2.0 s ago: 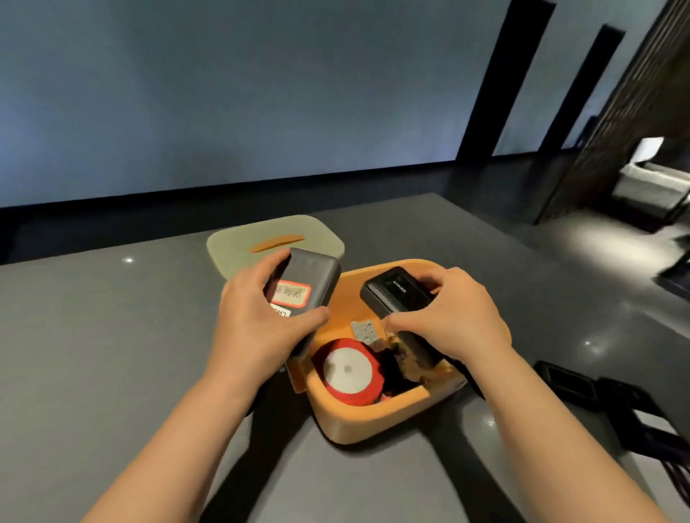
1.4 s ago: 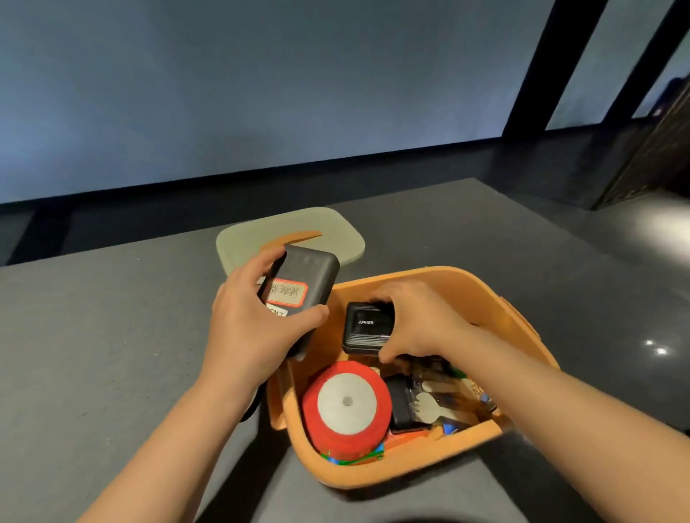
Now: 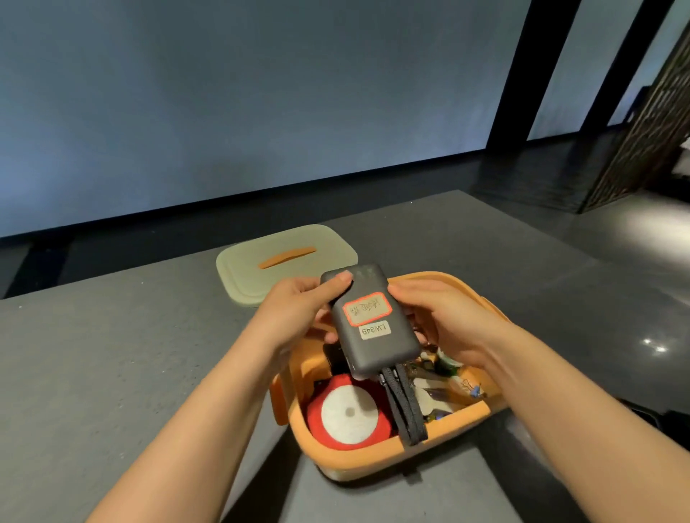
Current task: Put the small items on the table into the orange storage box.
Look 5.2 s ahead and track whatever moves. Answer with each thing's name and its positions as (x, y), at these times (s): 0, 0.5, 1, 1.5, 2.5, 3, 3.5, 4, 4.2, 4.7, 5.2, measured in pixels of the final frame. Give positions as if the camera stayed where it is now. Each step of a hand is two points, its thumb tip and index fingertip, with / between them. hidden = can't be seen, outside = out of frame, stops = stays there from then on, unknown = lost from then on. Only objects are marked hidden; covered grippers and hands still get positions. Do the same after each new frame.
dark gray power bank with stickers: (370, 318) (379, 296) (356, 340) (357, 342) (336, 352) stops
water bottle with red cap: hidden hidden hidden hidden hidden outside outside outside outside (311, 424) (433, 323)
orange instant noodle cup: hidden hidden hidden hidden hidden hidden outside outside outside (109, 478) (218, 466)
left hand: (349, 275)/(350, 296) (321, 282)/(311, 274) (313, 313)/(308, 293) (311, 312)/(307, 296) (286, 319)/(284, 300) outside outside outside outside (190, 487)/(144, 362) (268, 479)/(224, 376)
right hand: (386, 288)/(371, 298) (390, 331)/(374, 268) (378, 350)/(356, 322) (388, 372)/(381, 324) (320, 333)/(312, 297) outside outside outside outside (312, 350)/(338, 324) (454, 271)/(468, 266)

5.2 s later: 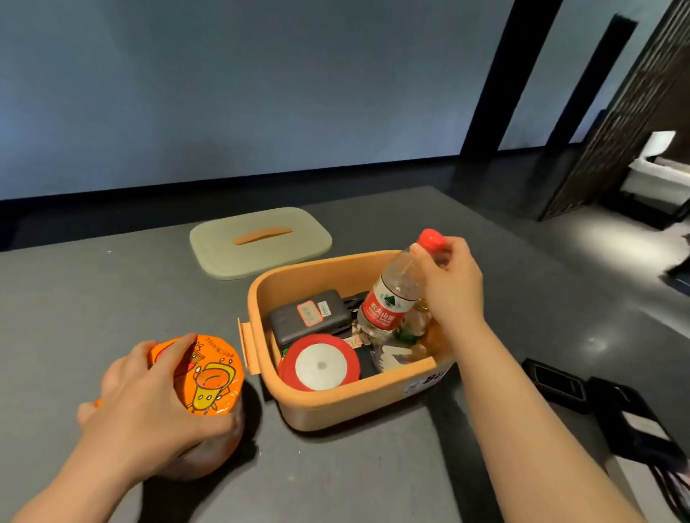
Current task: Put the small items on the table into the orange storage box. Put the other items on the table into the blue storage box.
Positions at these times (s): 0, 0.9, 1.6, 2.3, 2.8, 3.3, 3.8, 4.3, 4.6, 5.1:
water bottle with red cap: (397, 290) (375, 310) (371, 323) (379, 312) stops
orange instant noodle cup: (192, 399) (201, 389) (201, 403) outside hidden hidden hidden hidden hidden hidden
left hand: (238, 417)/(197, 330) (243, 411)/(197, 323) (242, 419)/(201, 328) outside/(67, 435) outside unknown
right hand: (417, 242)/(430, 239) (413, 262)/(417, 276) (339, 290)/(354, 283) outside/(129, 413) unknown

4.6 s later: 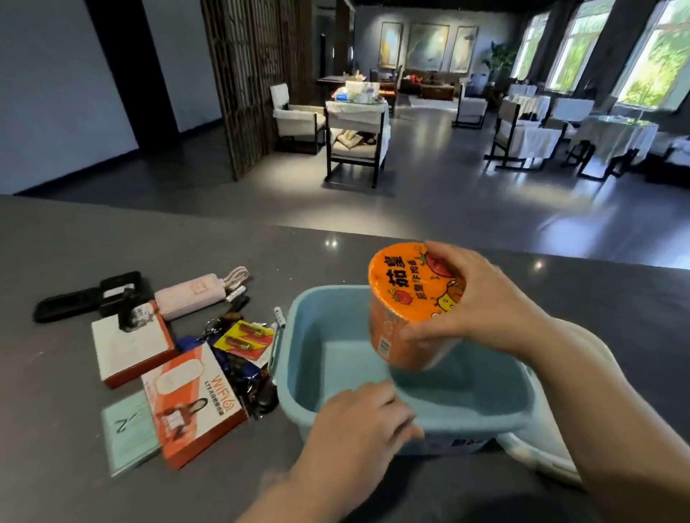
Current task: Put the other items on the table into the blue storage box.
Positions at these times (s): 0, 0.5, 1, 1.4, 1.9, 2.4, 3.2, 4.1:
orange instant noodle cup: (415, 302) (338, 349) (344, 337) stops
orange WiFi product box: (193, 402) (193, 402) (193, 402) (181, 388) (181, 355) (186, 364) (439, 365) (441, 411)
white and orange box with QR codes: (133, 344) (133, 344) (133, 344) (135, 341) (126, 385) (93, 389) (354, 265) (436, 365)
left hand: (426, 434)/(411, 433) (288, 376)/(279, 337) (222, 372)/(215, 339) (127, 347)/(108, 332) (114, 394)/(99, 359) (133, 396)/(82, 360) (384, 295)/(340, 222) (404, 321)/(389, 275)
right hand: (403, 338)/(418, 240) (316, 376)/(340, 305) (294, 333)/(319, 292) (136, 427)/(201, 354) (134, 376)/(196, 316) (139, 386)/(194, 317) (408, 364)/(455, 334) (462, 333)/(457, 334)

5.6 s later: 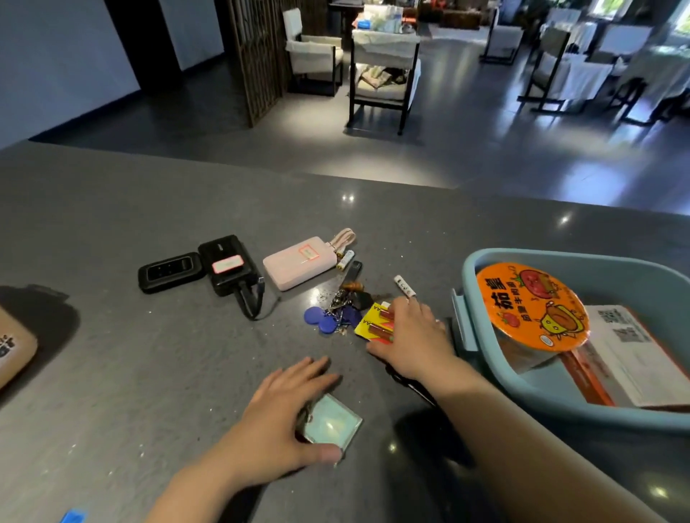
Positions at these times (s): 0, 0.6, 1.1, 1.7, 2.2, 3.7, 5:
mint green flat case: (323, 421) (321, 383) (551, 306) (624, 313) (660, 339) (565, 387) (565, 387)
yellow battery blister pack: (379, 324) (374, 333) (681, 363) (561, 386) (593, 389) stops
key bunch with blue fobs and beads: (336, 312) (336, 312) (336, 312) (336, 312) (336, 312) (336, 312) (599, 268)
key bunch with black car key: (410, 383) (410, 383) (410, 383) (410, 383) (410, 383) (410, 383) outside
left hand: (346, 447)/(343, 364) (342, 413)/(323, 358) (558, 333)/(510, 276) (634, 341)/(564, 278) (683, 380)/(616, 312) (323, 359)/(325, 340) (611, 215)/(636, 204)
right hand: (366, 341)/(389, 305) (352, 358)/(376, 314) (660, 404)/(646, 347) (556, 402)/(533, 373) (651, 320)/(631, 306) (425, 332)/(411, 305) outside

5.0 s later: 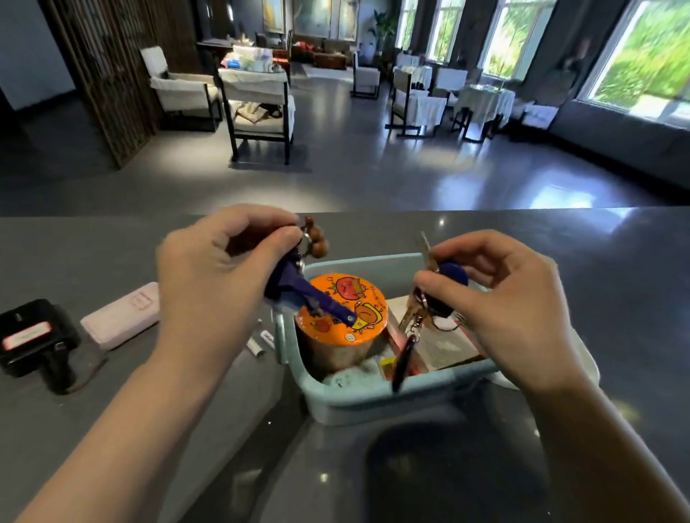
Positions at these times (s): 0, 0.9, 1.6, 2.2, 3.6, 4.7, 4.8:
key bunch with blue fobs and beads: (302, 275) (347, 306) (351, 328) (355, 370) stops
key bunch with black car key: (431, 302) (387, 343) (408, 343) (387, 367) stops
pair of white batteries: hidden hidden hidden hidden (207, 359) (166, 384) (164, 385)
left hand: (296, 232)/(301, 221) (358, 258)/(363, 253) (357, 299)/(362, 295) (289, 333)/(300, 317) (221, 385)/(224, 349) (175, 403)/(180, 365) (172, 403)/(176, 367)
right hand: (413, 280)/(430, 255) (374, 339)/(379, 320) (396, 331)/(405, 310) (369, 332)/(365, 317) (264, 380)/(272, 326) (222, 390)/(199, 347) (202, 397)/(195, 343)

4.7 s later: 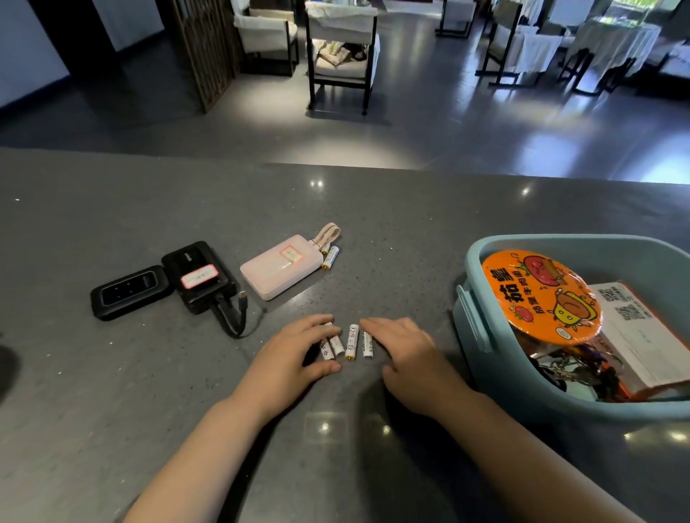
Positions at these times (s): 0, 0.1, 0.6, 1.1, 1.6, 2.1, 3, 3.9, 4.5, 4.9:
pair of white batteries: (331, 344) (330, 345) (328, 346) (322, 359) (299, 380) (292, 366) (365, 291) (618, 289) hidden hidden
pair of white batteries: (360, 342) (358, 341) (359, 345) (370, 362) (339, 360) (322, 356) (421, 338) hidden hidden hidden
left hand: (342, 365)/(341, 327) (339, 365)/(339, 328) (344, 356)/(339, 334) (338, 371)/(333, 350) (318, 387)/(312, 361) (309, 374)/(310, 343) (380, 311)/(380, 269) (642, 303)/(633, 268) (640, 321)/(627, 289) (379, 341)/(380, 328)
right hand: (388, 360)/(361, 311) (368, 364)/(357, 307) (345, 357)/(346, 329) (367, 377)/(366, 349) (340, 385)/(332, 328) (315, 382)/(313, 334) (408, 365)/(397, 300) (594, 354)/(596, 318) (647, 321)/(631, 278) (460, 362)/(434, 323)

